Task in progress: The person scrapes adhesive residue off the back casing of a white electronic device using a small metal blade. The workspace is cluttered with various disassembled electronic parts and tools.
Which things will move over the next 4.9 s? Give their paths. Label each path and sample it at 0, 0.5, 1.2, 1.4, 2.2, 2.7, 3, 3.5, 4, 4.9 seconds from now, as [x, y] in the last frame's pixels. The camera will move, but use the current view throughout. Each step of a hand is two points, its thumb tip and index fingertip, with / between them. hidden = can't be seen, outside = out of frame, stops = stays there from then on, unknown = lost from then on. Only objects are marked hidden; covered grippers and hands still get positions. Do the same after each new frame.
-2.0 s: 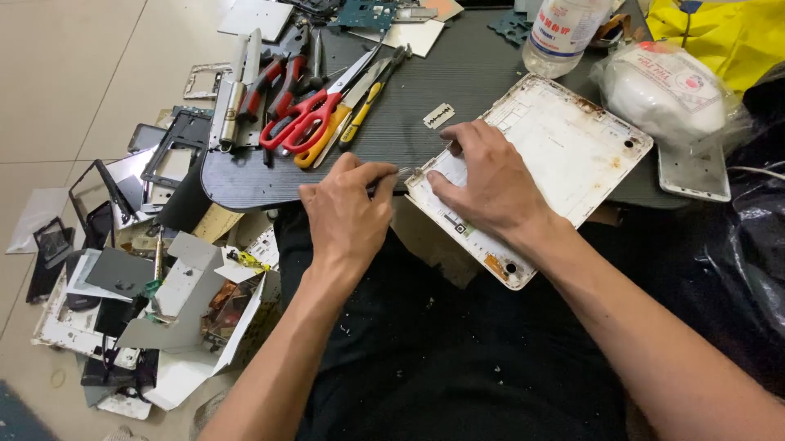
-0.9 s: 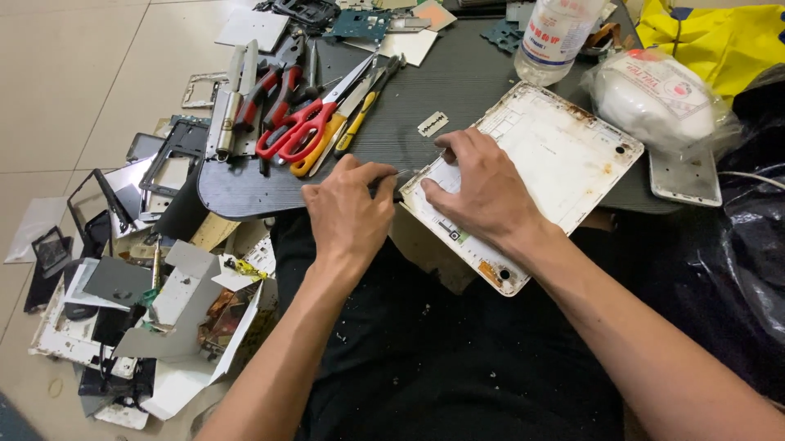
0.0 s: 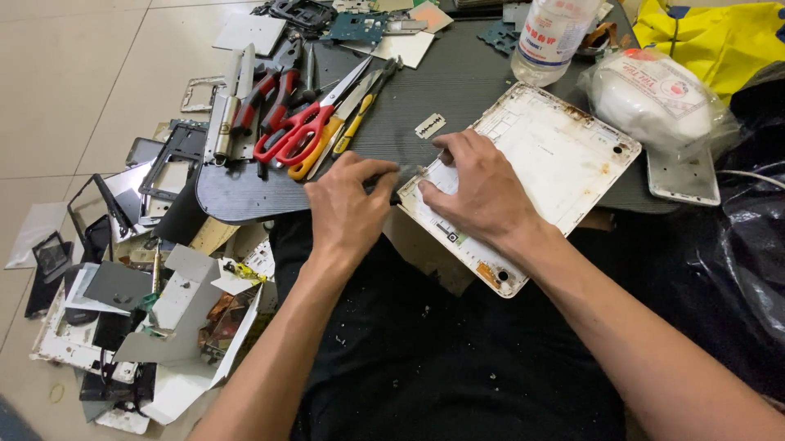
left hand: [391, 178]/[397, 170] [392, 177]/[400, 169] [396, 178]/[402, 170] [398, 175]/[404, 170] [383, 178]/[389, 170] [393, 180]/[397, 172] [391, 181]/[399, 174] [386, 188]/[393, 181] [391, 200]/[398, 199] [390, 171]/[397, 158]
right hand: [419, 178]/[437, 145] [418, 177]/[438, 145] [419, 175]/[438, 144] [419, 176]/[437, 142] [419, 175]/[439, 143] [418, 177]/[440, 143] [421, 179]/[439, 144] [421, 176]/[439, 143] [422, 174]/[439, 147] [401, 187]/[437, 141]

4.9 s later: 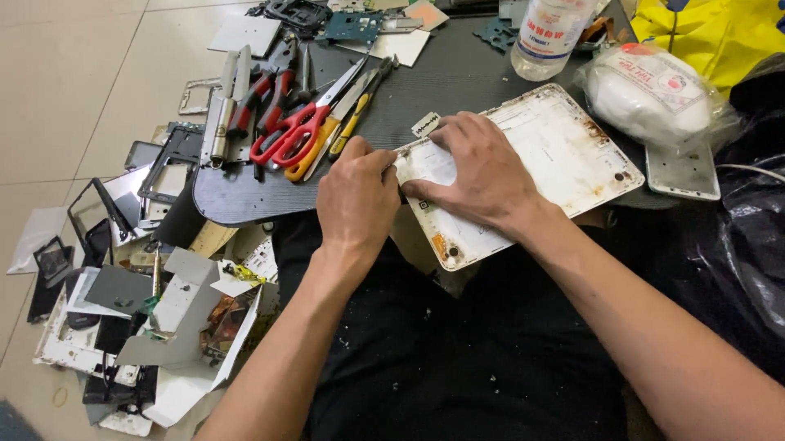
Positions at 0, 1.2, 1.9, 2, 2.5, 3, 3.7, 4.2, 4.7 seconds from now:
left hand: [389, 170]/[396, 157] [400, 162]/[402, 160] [400, 161]/[404, 161] [399, 161]/[407, 164] [404, 160]/[405, 154] [398, 172]/[399, 162] [394, 158]/[403, 153] [407, 168]/[411, 158] [391, 159]/[393, 150]
right hand: [399, 186]/[435, 140] [403, 184]/[436, 138] [401, 184]/[437, 139] [403, 185]/[439, 140] [407, 180]/[440, 140] [400, 183]/[438, 138] [406, 181]/[441, 136] [421, 169]/[425, 148] [432, 153]/[432, 151]

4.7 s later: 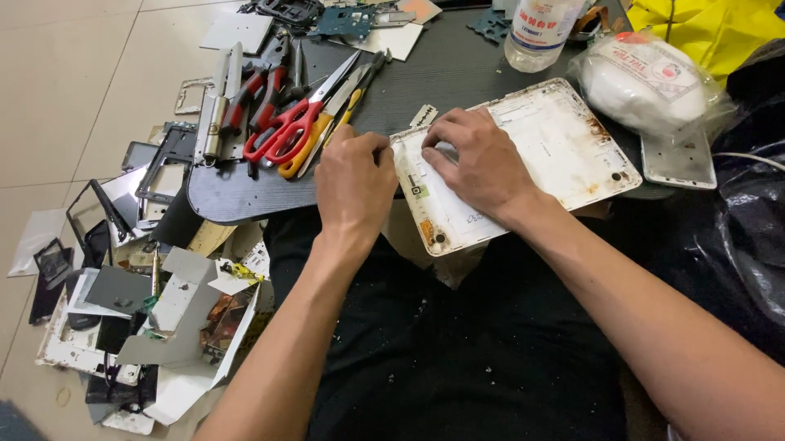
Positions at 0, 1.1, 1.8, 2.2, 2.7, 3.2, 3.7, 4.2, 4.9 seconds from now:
right hand: [426, 148]/[426, 146] [426, 149]/[428, 150] [425, 151]/[429, 151] [427, 149]/[427, 149] [424, 151]/[427, 148] [426, 149]/[427, 147] [425, 149]/[427, 147] [408, 140]/[419, 139] [414, 154]/[417, 136]

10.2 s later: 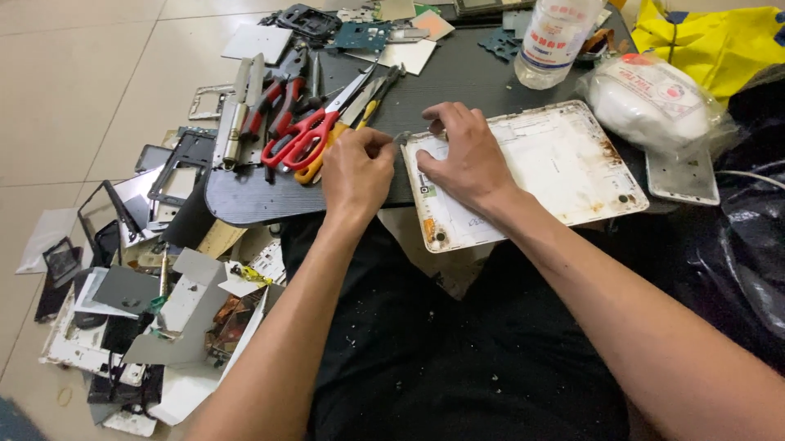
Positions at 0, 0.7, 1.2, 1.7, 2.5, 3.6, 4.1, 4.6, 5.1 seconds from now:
white tablet back casing: [522, 175] [518, 177] [521, 177] [522, 177] [523, 176] [512, 192] stops
small metal scraper blade: [400, 138] [409, 143] [415, 146] [420, 139] hidden [423, 146] [421, 143] stops
left hand: [389, 152]/[390, 144] [401, 155]/[406, 150] [398, 155]/[408, 155] [408, 149]/[410, 148] [411, 147]/[413, 148] [412, 162]/[415, 154] [410, 148]/[414, 143] stops
right hand: [419, 152]/[426, 116] [420, 158]/[435, 100] [418, 158]/[434, 101] [422, 156]/[435, 98] [402, 159]/[436, 97] [433, 150]/[441, 116] [441, 141]/[444, 140] stops

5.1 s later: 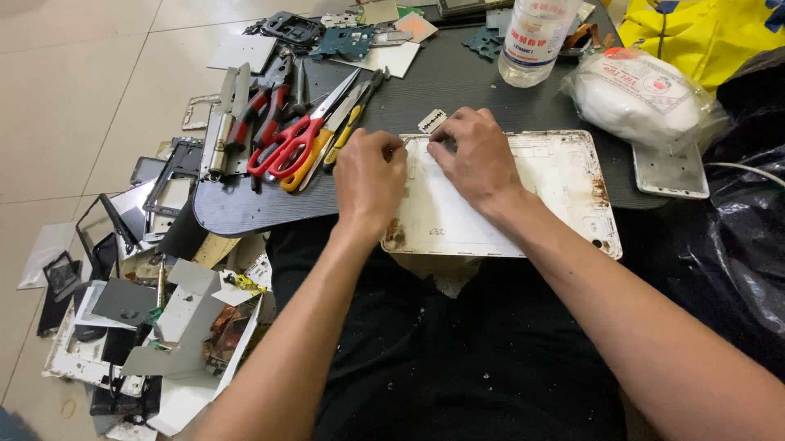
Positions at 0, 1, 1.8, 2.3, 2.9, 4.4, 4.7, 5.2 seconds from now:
left hand: [393, 153]/[400, 149] [396, 151]/[407, 151] [397, 154]/[405, 152] [398, 158]/[401, 152] [399, 158]/[397, 149] [395, 155]/[397, 150] [396, 155]/[400, 150] [410, 157]/[408, 152]
right hand: [430, 141]/[433, 143] [432, 143]/[432, 143] [431, 142]/[432, 144] [428, 142]/[431, 144] [421, 144]/[423, 139] [412, 154]/[428, 129] [414, 150]/[428, 126] [425, 145]/[429, 130]

